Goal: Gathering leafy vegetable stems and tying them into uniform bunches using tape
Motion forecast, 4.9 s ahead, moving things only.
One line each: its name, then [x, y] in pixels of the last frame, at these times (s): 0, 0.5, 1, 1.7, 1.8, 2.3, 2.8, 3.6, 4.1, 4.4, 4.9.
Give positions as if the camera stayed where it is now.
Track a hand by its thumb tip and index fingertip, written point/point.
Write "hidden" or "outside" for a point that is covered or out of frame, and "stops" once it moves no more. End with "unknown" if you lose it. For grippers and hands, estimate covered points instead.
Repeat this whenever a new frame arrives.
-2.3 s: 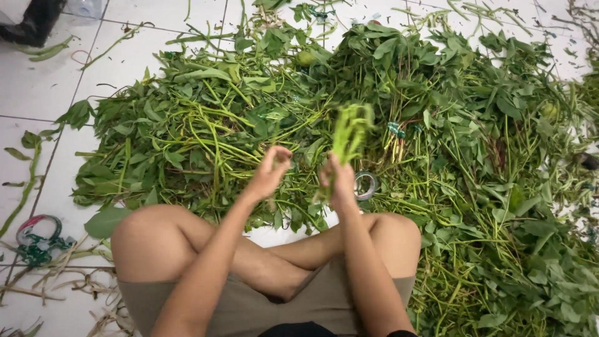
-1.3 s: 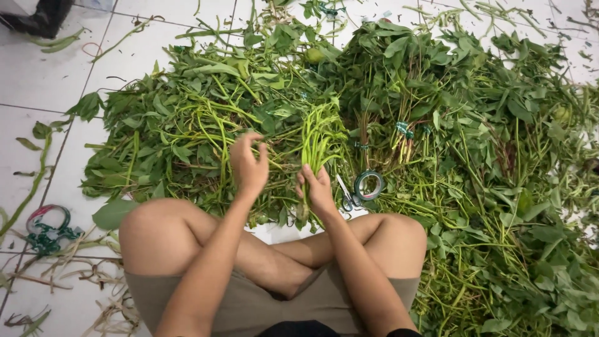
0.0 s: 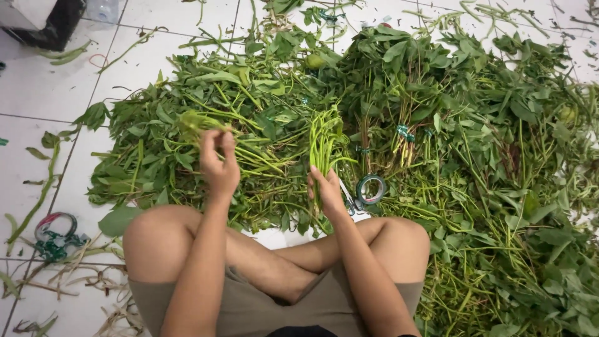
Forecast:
bunch of light green stems: [322, 154] [309, 155] [360, 154] [340, 155] [340, 156] [316, 163] [323, 161] [320, 158] [323, 156] [357, 151] [334, 158]
left hand: [228, 131]/[232, 129] [303, 177]/[304, 172] [262, 157]/[251, 153] [258, 139]/[260, 135] [252, 138]/[252, 134] [302, 191]/[301, 193] [270, 167]/[275, 156] [292, 177]/[301, 174] [281, 187]/[274, 176] [260, 172]/[247, 157] [254, 156]/[242, 152]
right hand: [315, 167]/[312, 168] [296, 179]/[301, 179] [355, 153]/[353, 159] [332, 161]/[329, 161] [332, 161]/[330, 161] [306, 172]/[306, 179] [312, 171]/[312, 174] [318, 162]/[315, 171] [315, 166]/[319, 170] [350, 154]/[347, 153] [328, 164]/[327, 168]

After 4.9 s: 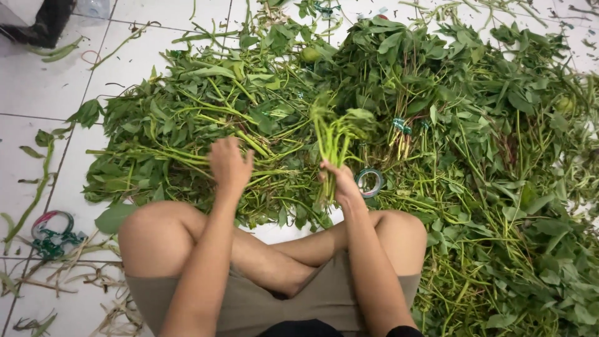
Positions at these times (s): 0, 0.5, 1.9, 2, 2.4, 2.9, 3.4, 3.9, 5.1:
bunch of light green stems: [332, 153] [317, 153] [277, 152] [270, 154] [268, 152] [270, 152] [297, 156] [282, 151] [282, 152]
green tape roll: [369, 182] [369, 182] [369, 182] [369, 182] [369, 182] [369, 182] [369, 182] [369, 182] [324, 162]
left hand: [251, 150]/[239, 146] [298, 164]/[294, 165] [298, 158]/[294, 161] [288, 150]/[287, 155] [281, 148]/[280, 159] [282, 160]/[275, 163] [311, 171]/[303, 180] [295, 163]/[291, 170] [293, 159]/[288, 171]
right hand: [325, 159]/[325, 163] [307, 165]/[312, 167] [284, 178]/[284, 184] [280, 184]/[282, 191] [276, 189]/[282, 195] [276, 188]/[281, 195] [292, 174]/[288, 184] [285, 200]/[287, 187] [321, 180]/[327, 172]

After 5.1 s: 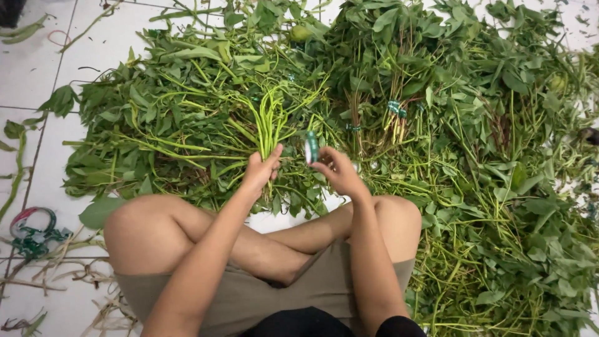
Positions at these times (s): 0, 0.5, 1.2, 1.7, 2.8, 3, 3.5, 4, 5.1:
bunch of light green stems: [268, 139] [271, 138] [266, 131] [270, 137] [266, 140] [268, 139] [273, 137] [252, 128] [286, 140]
green tape roll: [312, 148] [357, 171] [364, 167] [301, 159] [285, 166] [283, 168] [285, 170] [290, 167] [284, 171]
left hand: [280, 146]/[275, 159] [277, 146]/[280, 155] [272, 143]/[278, 147] [278, 153]/[277, 150] [274, 153]/[271, 161] [277, 153]/[273, 161] [277, 157]/[273, 163] [258, 138]/[252, 138] [285, 151]/[270, 147]
right hand: [309, 167]/[316, 158] [355, 165]/[363, 164] [345, 168]/[371, 167] [314, 163]/[309, 157] [289, 171]/[290, 158] [287, 166]/[289, 148] [285, 164]/[283, 153] [290, 165]/[290, 165] [279, 167]/[281, 171]

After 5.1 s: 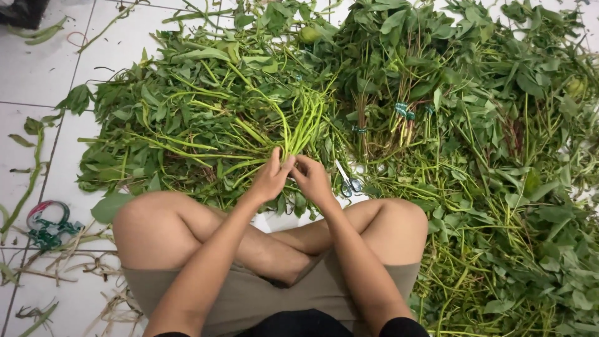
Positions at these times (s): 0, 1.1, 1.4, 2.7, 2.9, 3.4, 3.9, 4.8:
bunch of light green stems: [296, 140] [285, 137] [282, 137] [297, 146] [297, 147] [295, 145] [297, 136] [297, 135]
green tape roll: [292, 171] [287, 168] [284, 161] [268, 148] [268, 150] [269, 150] [271, 145] [272, 141]
left hand: [294, 152]/[279, 147] [276, 147]/[273, 143] [271, 143]/[265, 141] [291, 153]/[269, 151] [289, 158]/[280, 163] [289, 161]/[282, 161] [289, 167]/[281, 163] [281, 162]/[275, 148]
right hand: [288, 167]/[290, 171] [293, 169]/[294, 157] [290, 173]/[291, 167] [287, 163]/[284, 160] [288, 166]/[290, 150] [304, 141]/[300, 136] [267, 154]/[276, 146] [268, 147]/[276, 141]

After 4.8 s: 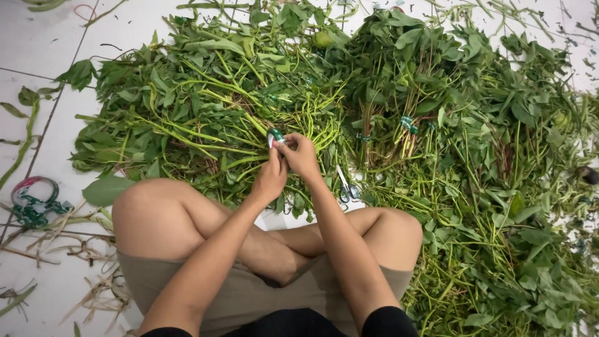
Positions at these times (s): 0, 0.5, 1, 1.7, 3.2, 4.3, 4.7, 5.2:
bunch of light green stems: [303, 137] [302, 136] [304, 134] [287, 132] [300, 143] [302, 147] [303, 146] [298, 141]
green tape roll: [276, 139] [275, 141] [275, 141] [300, 154] [294, 184] stops
small scissors: [345, 186] [345, 186] [345, 186] [345, 186] [345, 184] [313, 174] [311, 172] [357, 172]
left hand: [285, 161]/[280, 148] [284, 164]/[280, 159] [286, 167]/[278, 164] [266, 149]/[269, 154] [296, 171]/[282, 162] [293, 178]/[280, 157] stops
right hand: [272, 146]/[280, 140] [275, 146]/[281, 141] [268, 149]/[276, 141] [312, 149]/[310, 155] [353, 199]/[358, 195] [320, 185]/[323, 175] [317, 183]/[322, 173] [357, 179]/[368, 184]

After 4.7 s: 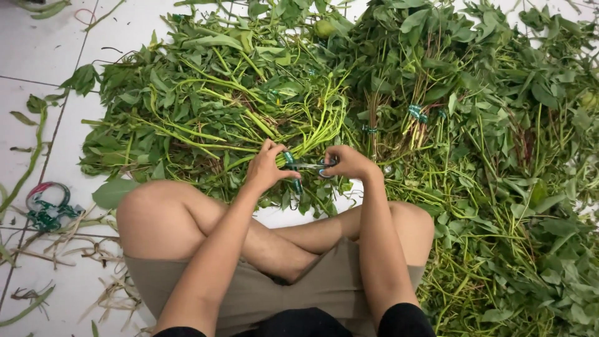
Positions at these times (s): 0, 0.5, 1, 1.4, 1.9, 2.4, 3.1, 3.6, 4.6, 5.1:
bunch of light green stems: [308, 140] [303, 136] [304, 134] [303, 131] [296, 123] [316, 135] [482, 16] [433, 71] stops
green tape roll: [298, 183] [298, 183] [300, 178] [302, 177] [385, 165] [381, 170] stops
small scissors: [316, 167] [364, 166] [342, 172] stops
left hand: [299, 175]/[285, 153] [301, 172]/[284, 152] [305, 169]/[286, 154] [304, 165]/[287, 152] [296, 147]/[287, 154] [317, 185]/[307, 170] [317, 187]/[313, 173] [279, 140]/[269, 122] [252, 134]/[247, 134] [286, 156]/[282, 153]
right hand: [323, 177]/[328, 168] [366, 173]/[377, 177] [344, 187]/[347, 181] [296, 188]/[304, 183] [351, 170]/[365, 176] [304, 157]/[310, 161] [460, 45]/[474, 53] [381, 117]/[403, 109] [298, 188]/[301, 180] [301, 185]/[303, 177]

